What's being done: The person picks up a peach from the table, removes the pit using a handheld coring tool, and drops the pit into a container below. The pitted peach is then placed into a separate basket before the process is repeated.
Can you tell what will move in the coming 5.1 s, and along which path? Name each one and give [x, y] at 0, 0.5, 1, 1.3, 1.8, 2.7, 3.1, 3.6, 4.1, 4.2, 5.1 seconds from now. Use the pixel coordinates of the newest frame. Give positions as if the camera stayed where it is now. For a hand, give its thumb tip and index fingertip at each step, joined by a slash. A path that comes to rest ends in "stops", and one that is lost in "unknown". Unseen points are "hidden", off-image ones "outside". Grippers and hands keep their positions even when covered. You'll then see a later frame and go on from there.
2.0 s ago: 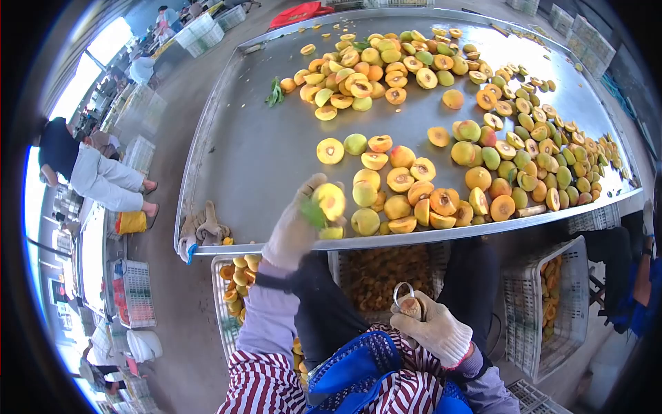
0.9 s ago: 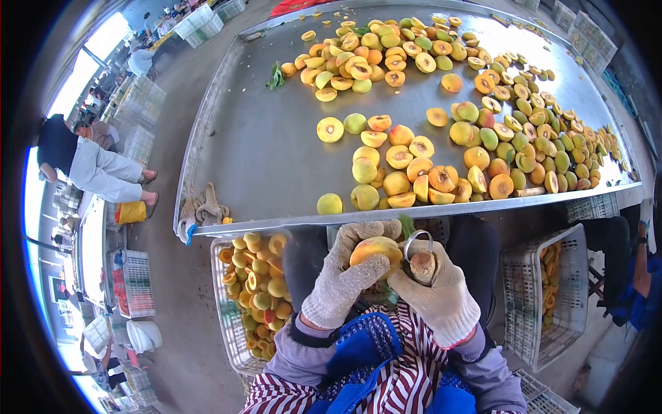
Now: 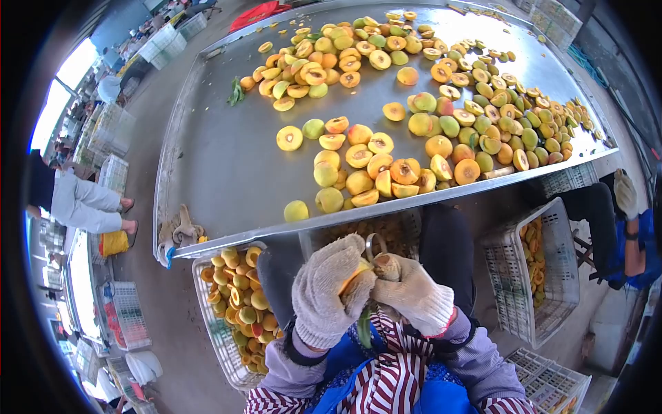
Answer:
metal loop coring tool with wooden handle: [381, 259] [374, 275] [364, 282] [361, 282] [382, 288] hidden hidden [395, 308] [405, 287] [401, 291] [383, 303]
yellow peach half with red blush: [357, 275] [324, 250] [333, 264] [341, 271] [363, 277] hidden hidden [381, 284] [383, 277] [381, 280] [372, 294]
left hand: [372, 272]/[354, 252] [298, 240]/[311, 220] [307, 255]/[330, 225] [313, 269]/[333, 230] [361, 283]/[365, 241] [409, 315]/[411, 266] [403, 278]/[409, 247] [383, 296]/[383, 254] [390, 296]/[389, 236] [376, 296]/[378, 236] [375, 268]/[394, 260]
right hand: [361, 282]/[362, 278] [357, 294]/[370, 273] [348, 301]/[366, 285] [347, 302]/[365, 289] [357, 310]/[359, 309] [397, 316]/[397, 320] [387, 318]/[394, 327] [369, 330]/[378, 335] [382, 313]/[388, 319] [382, 312]/[387, 318] [365, 322]/[369, 309]

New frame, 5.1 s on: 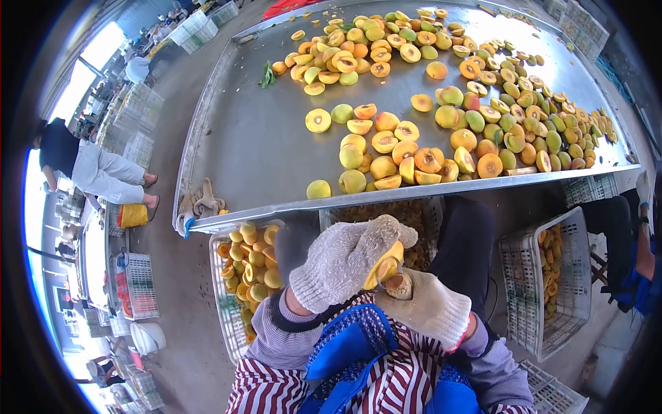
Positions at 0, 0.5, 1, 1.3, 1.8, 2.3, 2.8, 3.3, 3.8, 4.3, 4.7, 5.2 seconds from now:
metal loop coring tool with wooden handle: [395, 282] [405, 269] [396, 266] [402, 276] [422, 281] [420, 290] [418, 299] [421, 299] [418, 259] [403, 245] [391, 248] [395, 246]
yellow peach half with red blush: [385, 265] [373, 241] [381, 246] [395, 248] [419, 244] [421, 255] [424, 267] [426, 279] [274, 229] hidden hidden hidden
yellow-green peach half: [352, 182] [352, 182] [352, 182] [352, 182] [352, 182] [352, 182] [352, 182] [352, 182] [352, 182] [355, 175] [367, 196] [377, 223]
peach pit with yellow flesh: hidden hidden hidden hidden hidden hidden hidden hidden [417, 246] [398, 237] [384, 237] hidden
left hand: [390, 235]/[410, 235] [340, 220]/[384, 201] [356, 241]/[379, 203] [383, 257]/[393, 214] [424, 253]/[426, 219] [437, 290]/[439, 253] [437, 266]/[442, 242] [409, 260]/[442, 248] [279, 215]/[278, 207] [358, 181]/[357, 160] [378, 193]/[376, 158] [353, 188]/[387, 189]
right hand: [375, 299]/[380, 287] [384, 286]/[399, 272] [373, 283]/[385, 268] [376, 289]/[378, 283] [395, 301]/[407, 311] [398, 325]/[413, 339] [402, 320]/[399, 327] [423, 318]/[398, 332] [398, 283]/[403, 290] [387, 261]/[392, 263] [379, 262]/[391, 257] [378, 264]/[391, 255]

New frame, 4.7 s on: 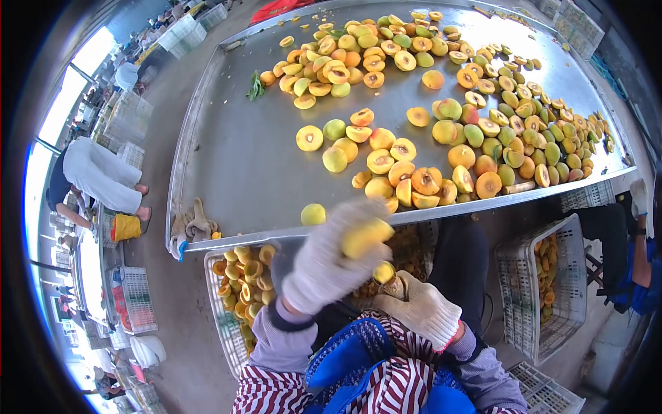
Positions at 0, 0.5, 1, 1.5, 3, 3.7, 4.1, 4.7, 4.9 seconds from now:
metal loop coring tool with wooden handle: [390, 283] [395, 287] [402, 302] [404, 300] [399, 302] [407, 303] [417, 313] [413, 312] [424, 328]
yellow-green peach half: [365, 238] [377, 267] [403, 274] [392, 280] [389, 286] [404, 290] [418, 280] [421, 291] [410, 300]
left hand: [378, 240]/[375, 200] [352, 241]/[387, 230] [397, 267]/[408, 249] [372, 268]/[403, 235] [372, 290]/[382, 249] [382, 307]/[402, 248] [422, 296]/[430, 255] [429, 286]/[434, 259] [436, 300]/[432, 269]
right hand: [378, 299]/[390, 291] [378, 307]/[391, 295] [380, 319]/[386, 324] [386, 316]/[396, 306] [377, 318]/[383, 306] [380, 319]/[380, 310] [385, 333]/[392, 340] [390, 334]/[405, 346] [395, 345]/[408, 358]

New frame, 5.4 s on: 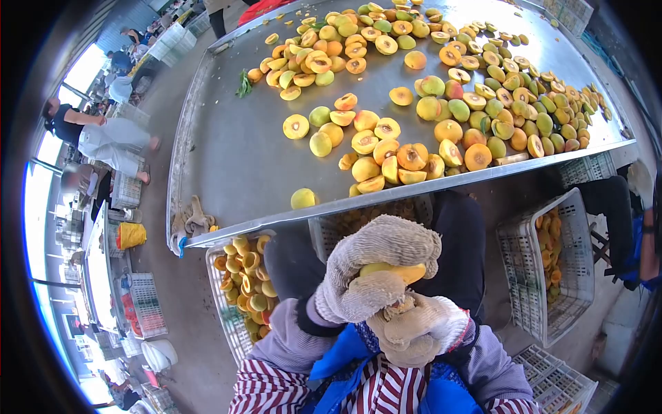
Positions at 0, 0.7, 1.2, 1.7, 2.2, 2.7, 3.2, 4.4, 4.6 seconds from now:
metal loop coring tool with wooden handle: [399, 304] [394, 299] [389, 298] [384, 298] [381, 260] [372, 264] [362, 257] [383, 288] [395, 293]
yellow-green peach half: [304, 199] [304, 199] [304, 199] [304, 199] [304, 199] [296, 187] [299, 227] [386, 264] [390, 269]
peach pit with orange flesh: hidden hidden hidden [379, 286] [381, 250] [366, 251] hidden hidden hidden
left hand: [403, 287]/[423, 249] [397, 256]/[409, 240] [409, 295]/[419, 268] [372, 234]/[411, 235] [266, 221]/[256, 214] [292, 177]/[296, 166] [266, 213]/[295, 198] [383, 237]/[388, 233] [402, 258]/[398, 240]
right hand: [389, 322]/[384, 333] [375, 312]/[393, 334] [390, 332]/[390, 343] [381, 340]/[367, 341] [370, 284]/[381, 292] [354, 276]/[361, 280] [345, 280]/[354, 271] [359, 311]/[372, 324] [370, 313]/[379, 323]

